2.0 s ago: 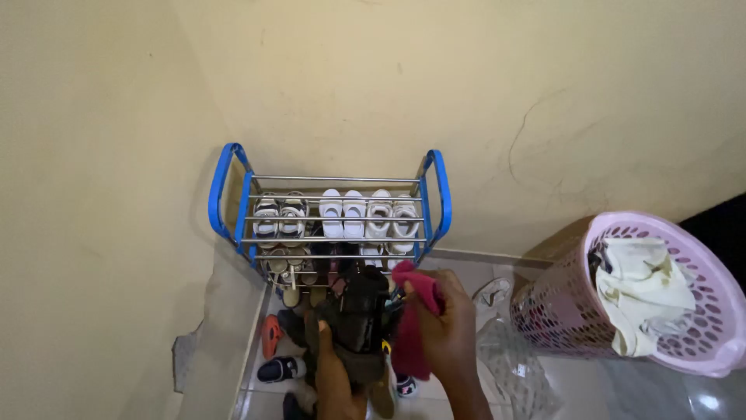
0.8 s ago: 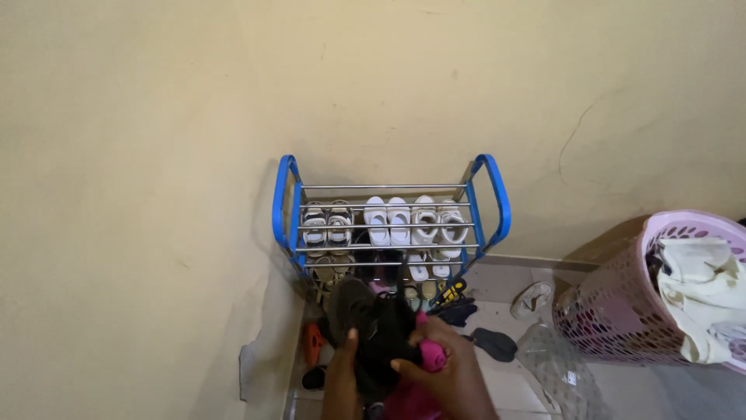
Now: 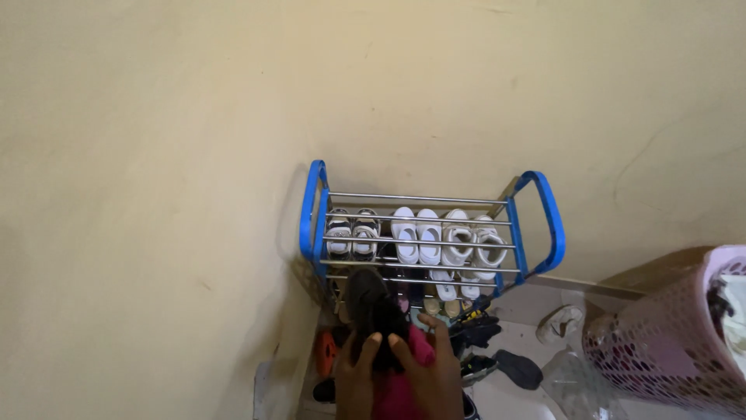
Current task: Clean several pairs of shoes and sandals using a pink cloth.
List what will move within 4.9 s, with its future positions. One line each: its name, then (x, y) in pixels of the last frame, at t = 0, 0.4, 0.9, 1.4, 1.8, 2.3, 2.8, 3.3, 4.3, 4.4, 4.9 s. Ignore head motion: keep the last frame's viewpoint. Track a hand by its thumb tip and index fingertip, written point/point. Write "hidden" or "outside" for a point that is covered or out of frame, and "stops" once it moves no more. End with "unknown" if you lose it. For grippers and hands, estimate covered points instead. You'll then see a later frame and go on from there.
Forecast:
black lace-up ankle boot: (373, 315) (359, 253) (342, 217) (341, 200) (340, 200) (340, 196) (337, 210) (331, 229) stops
pink cloth: (406, 367) (378, 336) (355, 300) (348, 280) (347, 281) (353, 274) (356, 282) (431, 341) (489, 417) (488, 417) (472, 412)
left hand: (373, 335)/(363, 329) (373, 285)/(362, 272) (345, 241)/(335, 225) (342, 217)/(335, 205) (338, 221)/(331, 208) (336, 215)/(330, 206) (334, 227)/(324, 223) (336, 294)/(334, 284) (384, 364)/(380, 358) (389, 366)/(384, 356) (413, 381)/(404, 377)
right hand: (395, 335)/(422, 315) (379, 291)/(380, 279) (355, 247)/(365, 238) (346, 220)/(348, 217) (347, 225)/(353, 224) (346, 219)/(355, 216) (356, 238)/(364, 231) (447, 304)/(448, 294) (513, 395)/(516, 388) (510, 396)/(515, 388) (487, 390)/(492, 378)

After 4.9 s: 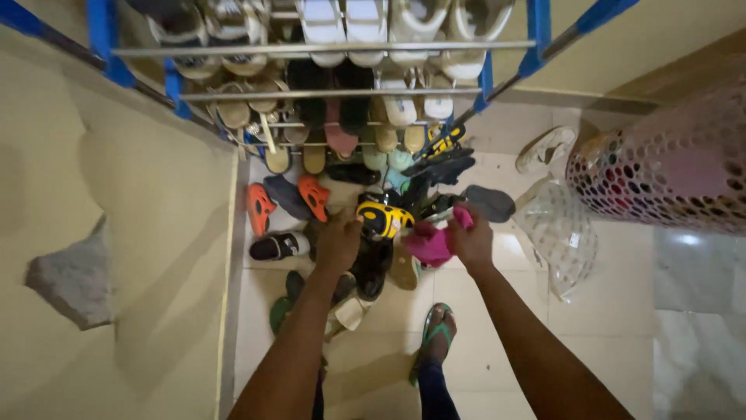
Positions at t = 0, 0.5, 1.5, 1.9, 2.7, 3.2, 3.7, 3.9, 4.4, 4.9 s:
black lace-up ankle boot: (319, 238) (325, 230) (377, 208) (330, 119) hidden hidden hidden hidden hidden hidden
pink cloth: (432, 243) (420, 237) (393, 254) (361, 237) (361, 260) (453, 227) outside hidden (706, 370) hidden
left hand: (360, 218)/(351, 215) (367, 236)/(354, 228) (328, 208)/(308, 200) (232, 127)/(274, 124) unknown
right hand: (452, 219)/(459, 206) (391, 243)/(395, 229) (394, 238)/(387, 223) (397, 181)/(373, 133) (493, 30)/outside outside unknown

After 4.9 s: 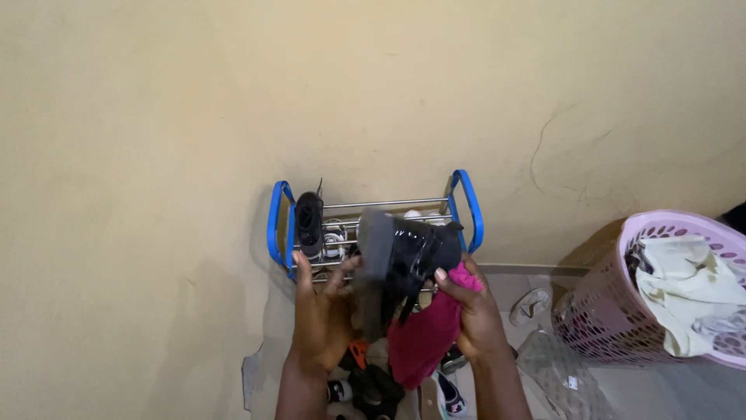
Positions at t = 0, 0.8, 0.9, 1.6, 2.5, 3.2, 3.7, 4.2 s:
black lace-up ankle boot: (402, 266) (384, 277) (381, 281) (406, 285) (368, 302) (384, 299) stops
pink cloth: (427, 330) (473, 288) (454, 266) (393, 244) (408, 328) (422, 313) (424, 316) (417, 241)
left hand: (298, 258)/(369, 260) (366, 282)/(374, 280) (373, 286)/(378, 287) (375, 259)/(381, 266) (345, 269)/(330, 282) (357, 261)/(361, 270) (354, 260)/(352, 276) (351, 266)/(343, 278)
right hand: (439, 272)/(442, 246) (481, 212)/(485, 190) (450, 202)/(464, 179) (406, 252)/(390, 233) (356, 236)/(357, 225) (370, 226)/(357, 211) (402, 250)/(409, 252) (418, 236)/(434, 236)

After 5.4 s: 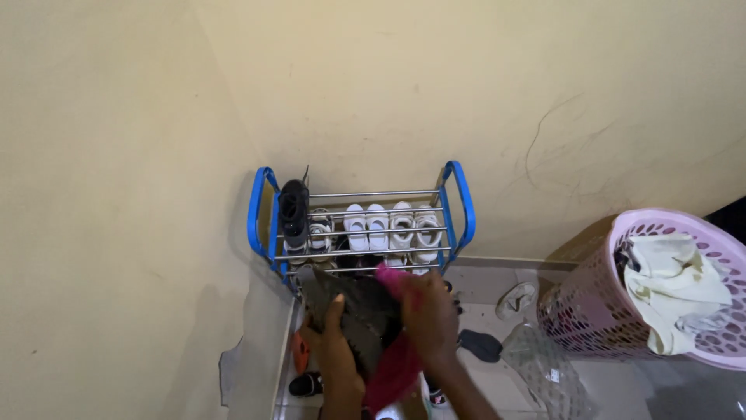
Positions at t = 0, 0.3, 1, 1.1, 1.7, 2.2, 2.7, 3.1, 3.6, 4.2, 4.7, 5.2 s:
black lace-up ankle boot: (359, 317) (349, 308) (366, 309) (365, 308) (364, 315) (382, 328) (397, 346) (413, 362) (415, 347) (416, 348) (413, 352) (398, 338)
pink cloth: (394, 356) (404, 278) (395, 294) (394, 298) (387, 289) (394, 258) (391, 265) (438, 283) (389, 270) (395, 273) (379, 271) (411, 276)
left hand: (336, 301)/(317, 308) (328, 301)/(349, 292) (346, 313)/(371, 306) (348, 315)/(367, 308) (353, 311)/(377, 308) (358, 320)/(379, 305) unknown
right hand: (404, 295)/(406, 283) (384, 307)/(389, 280) (390, 311)/(394, 284) (391, 322)/(399, 294) (391, 315)/(393, 297) (390, 271)/(393, 256) (400, 257)/(394, 251) (376, 303)/(370, 293) (371, 296)/(377, 281) (385, 282)/(390, 279) (385, 268)/(383, 239) (416, 299)/(421, 283)

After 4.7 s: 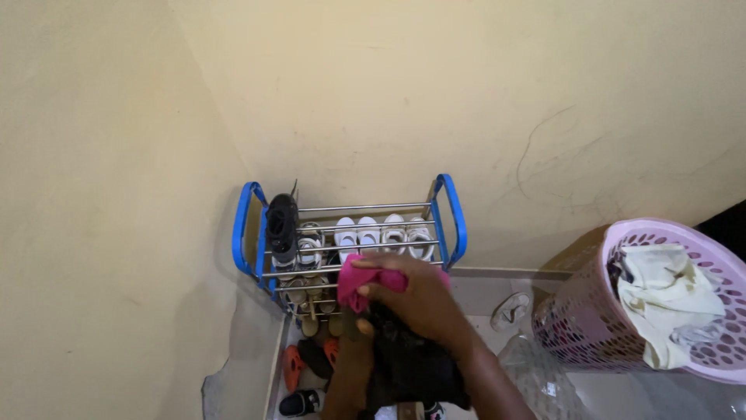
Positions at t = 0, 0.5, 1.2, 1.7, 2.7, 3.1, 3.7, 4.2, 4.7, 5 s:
black lace-up ankle boot: (406, 362) (390, 347) (387, 357) (379, 354) (369, 346) (363, 346) (379, 356) (375, 342) (368, 345) (365, 347)
pink cloth: (367, 281) (401, 285) (461, 333) (376, 316) (439, 325) (423, 324) (387, 308) (394, 297) (443, 302) (384, 320)
left hand: (380, 328)/(367, 303) (353, 313)/(361, 300) (362, 326)/(366, 302) (329, 314)/(375, 306) (333, 316)/(381, 316) (314, 316)/(394, 318) (336, 307)/(381, 313) (358, 313)/(381, 313) unknown
right hand: (373, 278)/(372, 249) (406, 309)/(411, 292) (394, 315)/(403, 300) (377, 324)/(380, 304) (438, 264)/(417, 278) (418, 294)/(429, 292) (361, 333)/(377, 332) (372, 318)/(385, 320) (446, 265)/(452, 255) (394, 367)/(391, 356)

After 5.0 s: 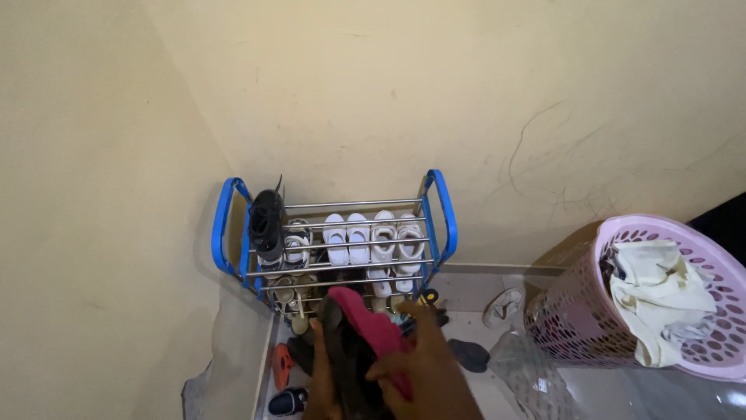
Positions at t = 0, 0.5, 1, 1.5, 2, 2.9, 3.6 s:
black lace-up ankle boot: (357, 355) (351, 358) (385, 366) (383, 365) (374, 360) (390, 326) (358, 289)
pink cloth: (375, 330) (375, 328) (390, 322) (417, 336) (428, 401) (432, 327) (396, 351)
right hand: (385, 379)/(382, 367) (385, 397)/(385, 384) (416, 340)/(405, 328) (412, 333)/(405, 316) (400, 355)/(398, 317) (393, 336)/(408, 339) (345, 368)/(333, 343)

